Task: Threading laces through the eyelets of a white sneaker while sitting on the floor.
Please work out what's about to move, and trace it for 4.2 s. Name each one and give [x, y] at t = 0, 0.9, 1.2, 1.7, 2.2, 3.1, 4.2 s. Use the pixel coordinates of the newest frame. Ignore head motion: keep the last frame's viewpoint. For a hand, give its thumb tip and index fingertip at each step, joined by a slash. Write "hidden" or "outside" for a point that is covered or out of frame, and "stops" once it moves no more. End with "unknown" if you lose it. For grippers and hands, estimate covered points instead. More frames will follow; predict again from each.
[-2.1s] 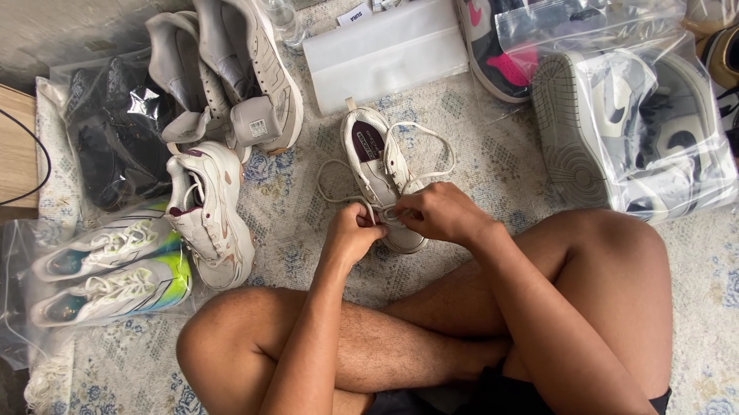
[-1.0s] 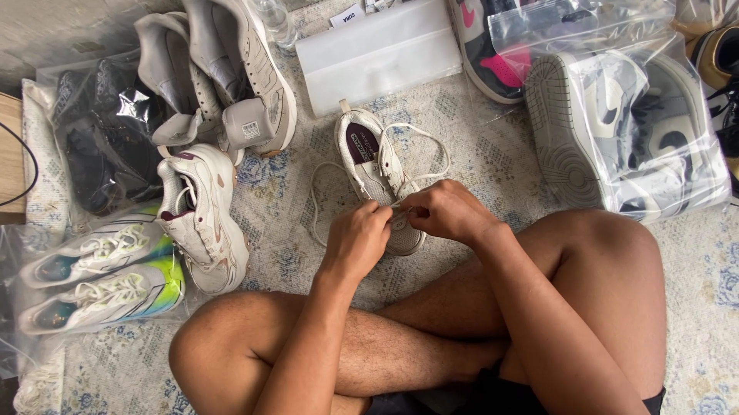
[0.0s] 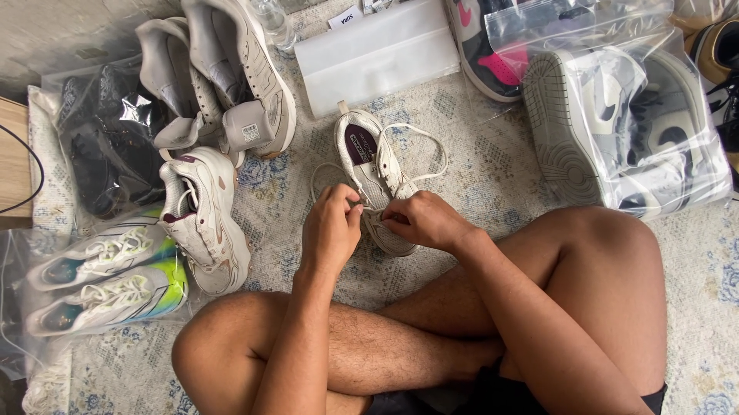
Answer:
left hand: [358, 210]/[354, 202] [375, 216]/[371, 219] [379, 216]/[373, 223] [382, 212]/[377, 220] [380, 215]/[380, 221] [384, 215]/[378, 222] [376, 220]/[372, 219]
right hand: [390, 225]/[391, 225] [394, 221]/[399, 214] [392, 224]/[390, 220] [393, 225]/[391, 220] [395, 226]/[393, 224] [400, 229]/[398, 224] [399, 224]/[406, 214]

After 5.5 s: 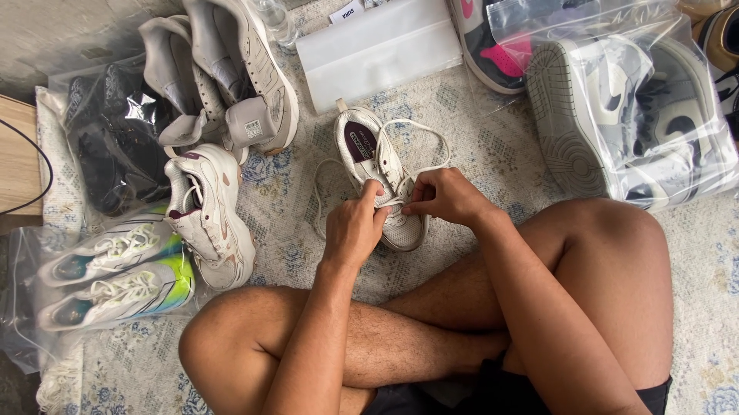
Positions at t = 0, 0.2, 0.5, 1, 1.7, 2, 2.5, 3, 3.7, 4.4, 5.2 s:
white sneaker with maroon insole: [380, 179] [377, 179] [379, 178] [377, 177] [372, 179] [371, 180] [354, 185] stops
white shoelace: [393, 204] [393, 208] [395, 208] [395, 208] [383, 204] [387, 204] [370, 205] [372, 204] [353, 190] [359, 171] [359, 176]
left hand: [385, 211]/[379, 195] [384, 225]/[383, 214] [382, 223]/[380, 221] [383, 214]/[373, 223] [359, 212]/[358, 202] [362, 212]/[359, 205] [309, 177]/[305, 143] [328, 171]/[330, 160] [313, 158]/[316, 145] [345, 164]/[352, 159] [349, 162]/[353, 155]
right hand: [410, 213]/[417, 206] [408, 215]/[416, 206] [408, 216]/[417, 206] [406, 211]/[416, 206] [404, 193]/[411, 190] [403, 189]/[406, 187] [376, 161]/[351, 151] [376, 154]/[372, 160] [376, 149]/[371, 156] [376, 162]/[373, 150] [369, 178]/[362, 167]

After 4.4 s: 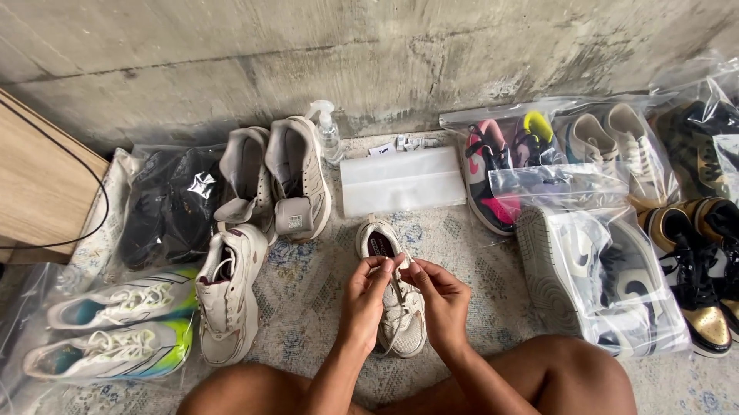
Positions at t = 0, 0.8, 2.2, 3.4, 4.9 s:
left hand: [390, 268]/[393, 265] [392, 267]/[395, 263] [398, 273]/[402, 271] [377, 247]/[373, 252] [378, 239]/[372, 246]
right hand: [413, 272]/[410, 262] [403, 284]/[398, 273] [400, 284]/[393, 288] [408, 312]/[399, 329] [398, 323]/[387, 331]

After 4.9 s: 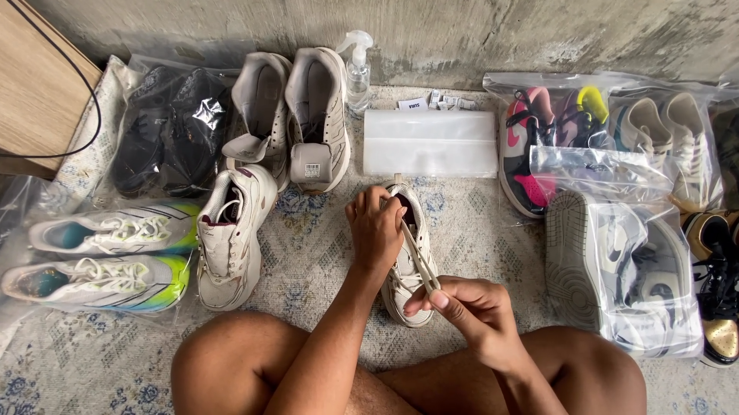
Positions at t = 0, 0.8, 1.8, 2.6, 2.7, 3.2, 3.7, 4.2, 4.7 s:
white shoelace: [419, 258] [420, 243] [428, 238] [416, 219] [413, 219] [414, 220] [413, 221] [415, 215] [402, 233]
left hand: [402, 206]/[395, 213] [400, 212]/[388, 227] [418, 220]/[436, 218] [409, 186]/[423, 184] [406, 184]/[419, 181] [409, 182]/[421, 180] [408, 183]/[419, 181] [410, 180]/[421, 178] [390, 257]/[361, 194]
right hand: [434, 299]/[420, 305] [429, 260]/[415, 277] [429, 241]/[416, 264] [413, 247]/[404, 254] [409, 252]/[404, 262] [409, 251]/[401, 252] [404, 258]/[399, 259] [402, 259]/[398, 259] [407, 254]/[401, 262]

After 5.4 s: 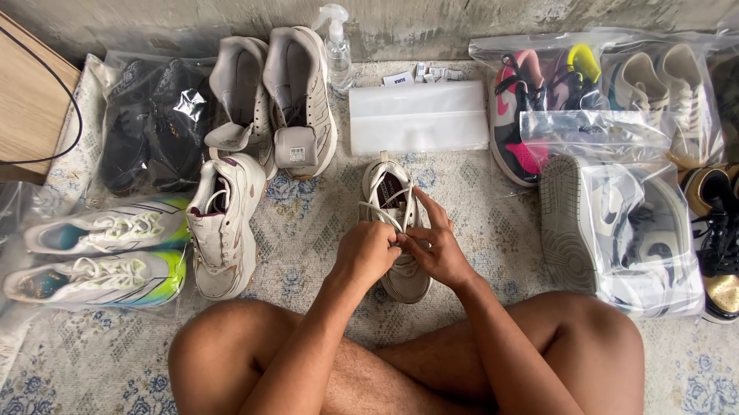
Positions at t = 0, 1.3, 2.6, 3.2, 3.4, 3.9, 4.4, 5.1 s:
white shoelace: [393, 222] [399, 249] [410, 252] [407, 254] [409, 252] [407, 249] [406, 250] [415, 250]
left hand: [397, 256]/[393, 246] [385, 248]/[376, 255] [395, 254]/[398, 255] [388, 260]/[389, 260] [394, 263]/[398, 253] [400, 263]/[397, 263] [393, 269]/[394, 264] [402, 262]/[400, 261]
right hand: [399, 238]/[396, 243] [417, 240]/[420, 228] [423, 237]/[424, 230] [427, 258]/[434, 254] [428, 263]/[420, 250] [421, 256]/[415, 254] [418, 255]/[412, 254] [429, 250]/[425, 244]

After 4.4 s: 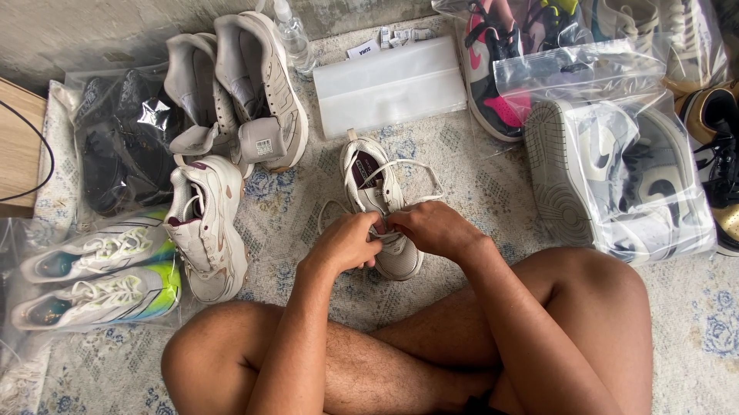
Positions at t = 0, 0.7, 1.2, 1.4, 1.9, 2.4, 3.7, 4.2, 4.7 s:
white shoelace: [387, 226] [397, 225] [399, 222] [398, 225] [402, 220] [402, 216] [401, 207] stops
left hand: [376, 248]/[378, 242] [385, 239]/[385, 238] [393, 235]/[393, 233] [391, 232]/[395, 234] [393, 236]/[393, 240] [394, 235]/[393, 239] [395, 233]/[396, 232] [404, 223]/[400, 229] [400, 223]/[401, 220]
right hand: [399, 230]/[393, 229] [409, 223]/[404, 217] [408, 236]/[413, 235] [409, 234]/[407, 237] [408, 218]/[407, 211] [405, 217]/[402, 199] [396, 203]/[406, 201] [392, 203]/[404, 201] [395, 202]/[397, 202]

